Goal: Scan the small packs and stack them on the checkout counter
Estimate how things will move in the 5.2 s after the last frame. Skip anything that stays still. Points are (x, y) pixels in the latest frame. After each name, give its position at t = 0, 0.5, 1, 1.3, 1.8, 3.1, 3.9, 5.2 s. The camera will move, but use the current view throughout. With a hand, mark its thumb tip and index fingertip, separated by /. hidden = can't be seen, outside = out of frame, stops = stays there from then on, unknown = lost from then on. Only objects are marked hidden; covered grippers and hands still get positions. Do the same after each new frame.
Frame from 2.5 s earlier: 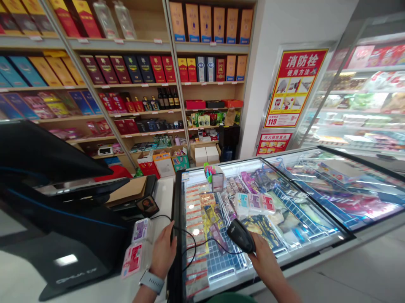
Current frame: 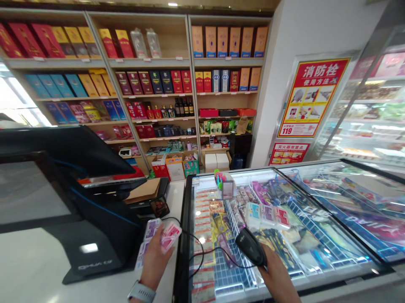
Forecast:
small clear pack with red label: (170, 236) (188, 228) (198, 224) (203, 226) (205, 226) (201, 236) (204, 227) (208, 220)
left hand: (170, 245)/(164, 225) (188, 237)/(182, 218) (192, 222)/(199, 223) (199, 224)/(201, 226) (206, 230)/(192, 216) (202, 227)/(202, 228) (197, 225)/(202, 228) (204, 224)/(204, 228)

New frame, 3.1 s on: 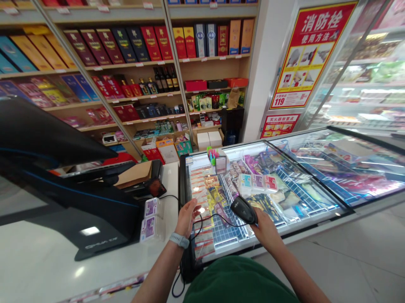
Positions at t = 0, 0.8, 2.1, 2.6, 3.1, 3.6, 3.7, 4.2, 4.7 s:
black corded barcode scanner: (244, 211) (244, 211) (244, 210) (242, 211) (236, 206) (232, 204) (233, 204) (246, 205) (253, 212)
small clear pack with red label: (197, 208) (199, 200) (203, 194) (204, 189) (201, 184) (203, 181) (203, 182) (216, 186) (223, 191)
left hand: (197, 201)/(197, 201) (192, 199)/(197, 201) (199, 197)/(200, 201) (203, 196)/(201, 197) (199, 191)/(198, 189) (200, 188)/(199, 186) (201, 189)/(200, 186) (216, 194)/(212, 190) (224, 199)/(219, 196)
right hand: (254, 223)/(248, 210) (254, 222)/(248, 209) (254, 222)/(248, 208) (253, 223)/(246, 210) (249, 219)/(240, 203) (244, 216)/(235, 201) (245, 215)/(236, 201) (260, 216)/(250, 203) (266, 222)/(257, 209)

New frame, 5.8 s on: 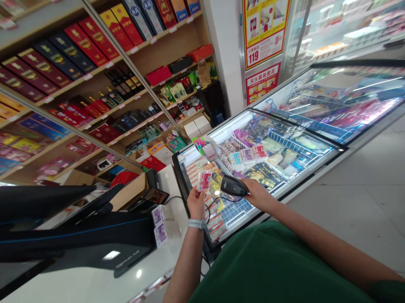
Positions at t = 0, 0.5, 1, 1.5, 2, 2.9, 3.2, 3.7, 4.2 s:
black corded barcode scanner: (234, 187) (239, 188) (240, 189) (239, 191) (238, 191) (237, 189) (238, 190) (242, 187) (246, 183)
small clear pack with red label: (204, 181) (207, 183) (207, 183) (207, 184) (205, 184) (206, 182) (206, 179) (218, 169) (228, 162)
left hand: (204, 189)/(202, 186) (208, 192)/(205, 189) (208, 191)/(205, 189) (207, 193)/(204, 190) (206, 194)/(203, 190) (206, 192)/(203, 189) (207, 188)/(205, 185) (219, 175)/(212, 172) (230, 167)/(223, 163)
right hand: (245, 193)/(236, 184) (250, 194)/(242, 185) (251, 195)/(243, 187) (250, 197)/(242, 189) (250, 197)/(242, 190) (249, 196)/(240, 187) (249, 193)/(240, 186) (255, 192)/(244, 183) (257, 190)/(249, 181)

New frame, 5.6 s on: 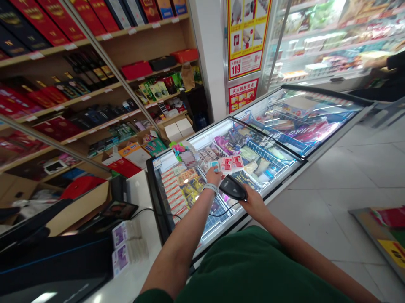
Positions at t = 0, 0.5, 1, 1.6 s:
black corded barcode scanner: (233, 189) (227, 191) (218, 196) (211, 204)
left hand: (222, 173)/(218, 167) (214, 177)/(212, 172) (194, 195)/(193, 190) (174, 217)/(173, 210)
right hand: (241, 199)/(237, 190) (235, 199)/(230, 191) (228, 203)/(221, 194) (222, 208)/(212, 200)

